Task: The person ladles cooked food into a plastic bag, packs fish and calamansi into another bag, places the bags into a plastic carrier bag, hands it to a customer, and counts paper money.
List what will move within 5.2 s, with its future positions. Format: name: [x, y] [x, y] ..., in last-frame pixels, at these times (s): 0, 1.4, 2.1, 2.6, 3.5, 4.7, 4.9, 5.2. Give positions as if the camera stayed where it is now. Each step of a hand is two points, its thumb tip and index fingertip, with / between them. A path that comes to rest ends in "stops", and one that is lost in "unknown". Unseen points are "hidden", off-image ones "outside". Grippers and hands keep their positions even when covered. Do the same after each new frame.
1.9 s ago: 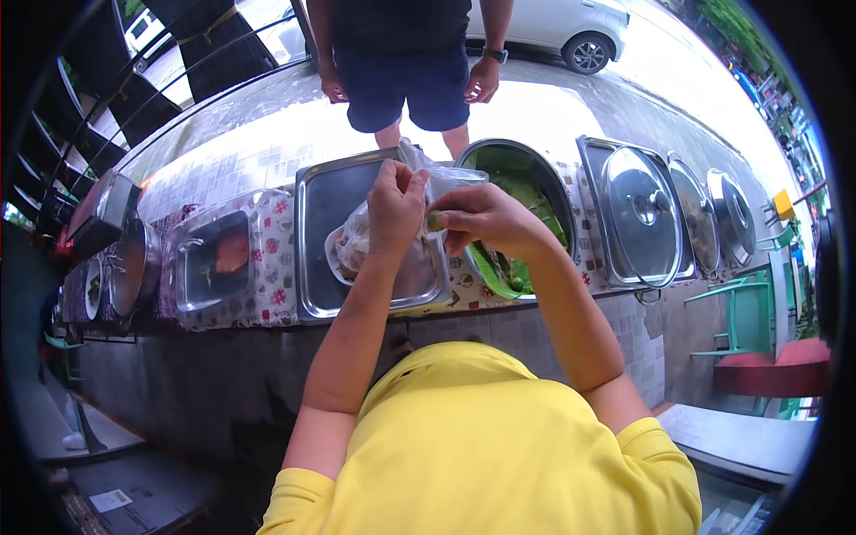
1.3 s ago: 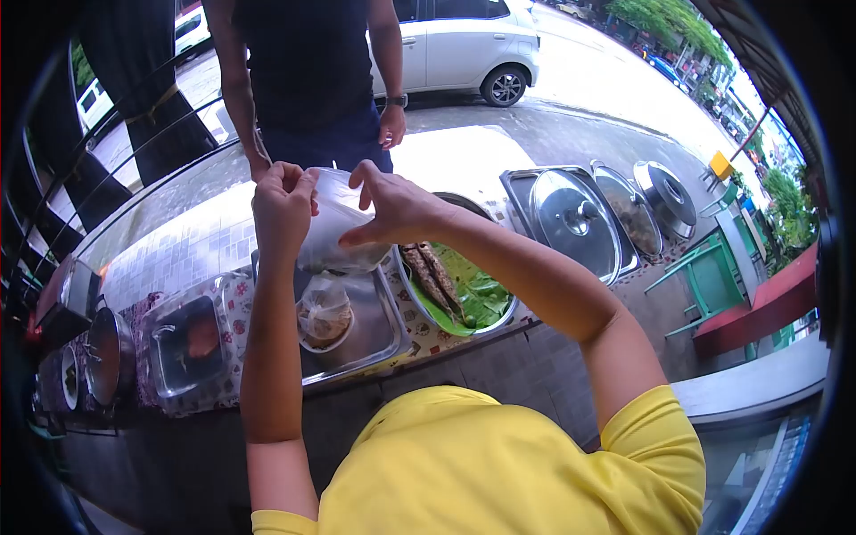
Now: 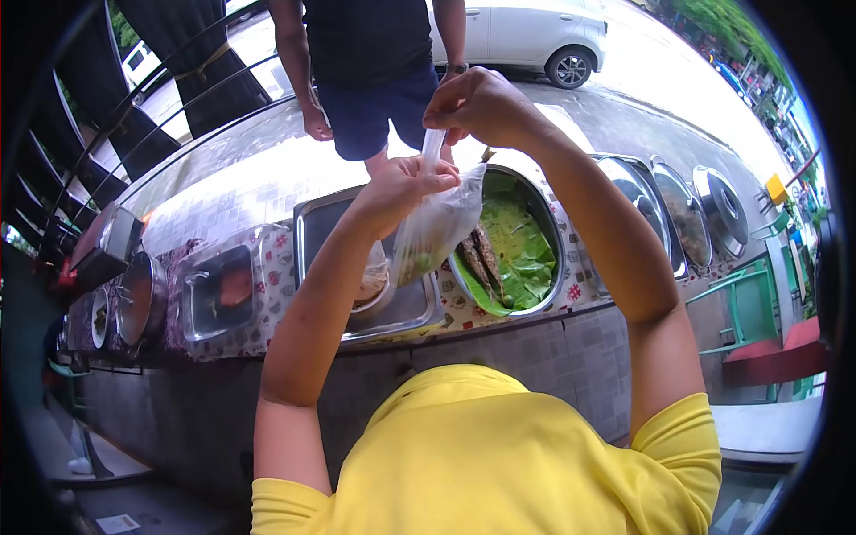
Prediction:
clear plastic bag with fish and calamansi: [436, 225] [385, 191] [390, 213] [396, 225] [390, 236] [405, 195] [401, 187] [376, 202]
left hand: [451, 178]/[453, 178] [377, 158]/[381, 151] [377, 164]/[379, 158] [384, 175]/[388, 172] [375, 191]/[384, 190] [384, 165]/[387, 163] [374, 139]/[376, 134] [332, 157]/[335, 147]
right hand: [431, 120]/[430, 120] [397, 148]/[391, 145] [385, 179]/[386, 167] [395, 183]/[398, 177] [388, 193]/[389, 193] [620, 179]/[638, 161] [632, 210]/[642, 191] [636, 192]/[643, 174]

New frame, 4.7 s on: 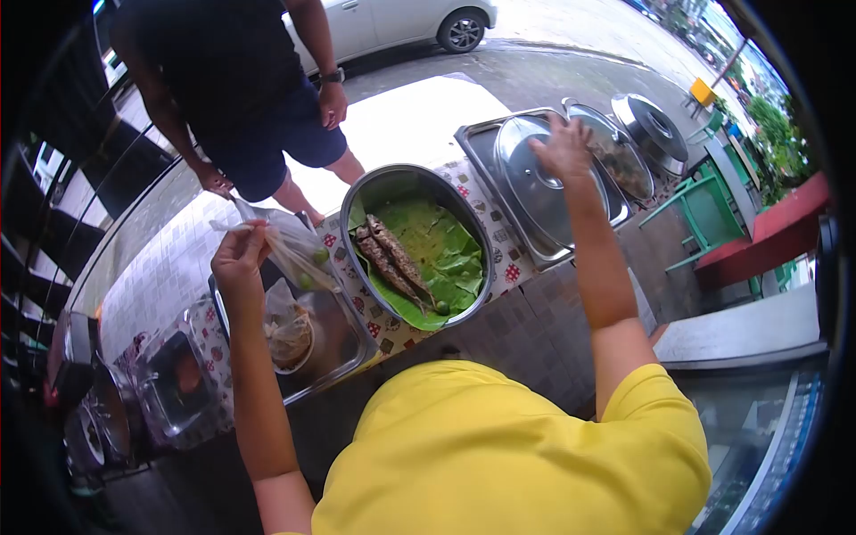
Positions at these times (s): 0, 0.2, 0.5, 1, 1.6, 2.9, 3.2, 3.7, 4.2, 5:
clear plastic bag with fish and calamansi: [292, 247] [278, 248] [250, 285] [218, 381] [228, 342] [244, 345] stops
oval glass lid with knob: [542, 181] [548, 182] [558, 165] [414, 248] [406, 252] [422, 260] stops
white plastic carrier bag: hidden hidden hidden hidden hidden hidden hidden hidden [186, 475] [173, 456]
purple patterned tablecloth: [120, 424] [120, 424] [120, 424] [120, 424] [120, 424] [120, 424] [120, 424] [120, 424] [138, 446] [122, 462]
left hand: [257, 228]/[260, 224] [230, 214]/[231, 206] [186, 266]/[186, 251] [163, 379]/[163, 368] [212, 331]/[214, 326] [162, 504]/[161, 499] outside [194, 515]/[202, 514] [103, 472]/[106, 467] [97, 473]/[99, 469]
right hand: [527, 143]/[544, 117] [552, 168]/[558, 144] [549, 153]/[553, 130] [407, 244]/[409, 217] [398, 243]/[401, 211] [210, 505]/[211, 505] [222, 451]/[226, 452] [203, 466]/[207, 460] [194, 471]/[196, 467] [181, 458]/[187, 451]

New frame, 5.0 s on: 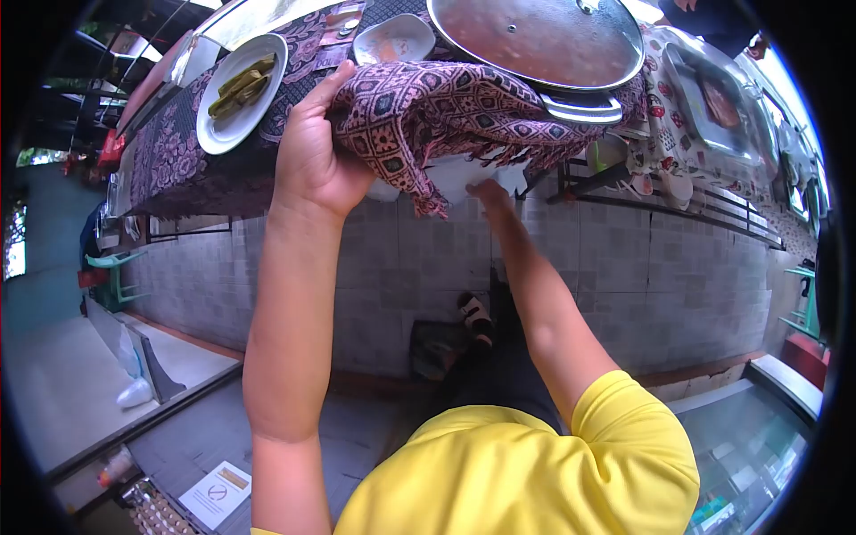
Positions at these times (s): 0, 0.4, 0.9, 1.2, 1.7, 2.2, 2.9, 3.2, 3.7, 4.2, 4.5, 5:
white plastic carrier bag: [461, 178] [493, 223] [582, 236] [713, 322] [790, 373] hidden hidden hidden hidden hidden hidden hidden
purple patterned tablecloth: [408, 114] [430, 124] [409, 158] [401, 140] stops
left hand: [348, 65]/[379, 57] [368, 94]/[398, 92] [385, 188]/[414, 183] [668, 304]/[655, 267] [790, 344]/[792, 336] unknown
right hand: [466, 189]/[474, 184] [495, 211]/[503, 222] [578, 271]/[588, 279] [698, 339]/[706, 341] [791, 348]/[787, 347] unknown

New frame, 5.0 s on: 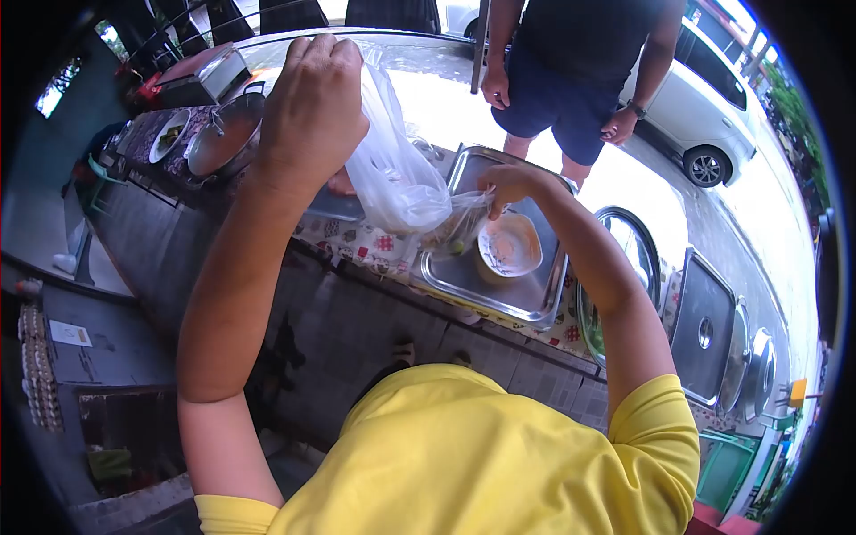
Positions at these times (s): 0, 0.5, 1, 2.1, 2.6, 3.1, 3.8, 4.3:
clear plastic bag with fish and calamansi: [461, 221] [540, 192] [517, 199] hidden hidden hidden hidden hidden
white plastic carrier bag: [395, 167] [421, 158] [485, 205] [502, 188] [543, 113] [563, 80] hidden hidden
left hand: [337, 85]/[347, 59] [392, 95]/[409, 67] [502, 128]/[512, 95] [470, 63]/[490, 60] [580, 28]/[582, 29] [462, 128]/[466, 114] [132, 272]/[137, 285] [123, 233]/[125, 242]
right hand: [496, 220]/[484, 195] [593, 211]/[583, 180] [541, 199]/[536, 188] [601, 174]/[606, 168] [608, 32]/[604, 23] outside [94, 134]/[95, 132] [137, 117]/[139, 120]

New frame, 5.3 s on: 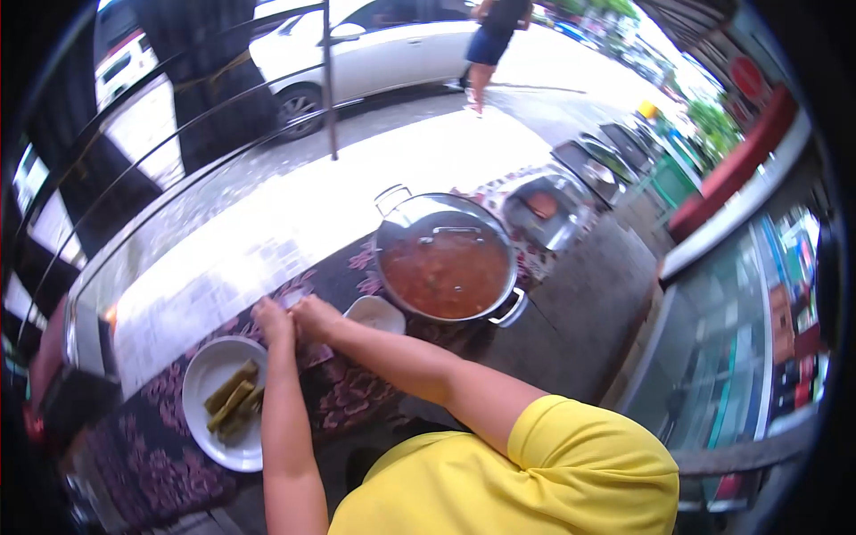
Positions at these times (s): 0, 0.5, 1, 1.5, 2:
paper banknotes: [302, 321] [301, 309] [569, 477] [664, 408] [683, 268]
left hand: [288, 309]/[269, 302] [292, 300]/[283, 300] [589, 462]/[587, 460] [673, 401]/[670, 400] [686, 260]/[686, 259]
right hand: [300, 320]/[302, 317] [400, 368]/[405, 375] [611, 479]/[595, 477] [687, 400]/[682, 398] [701, 271]/[701, 280]

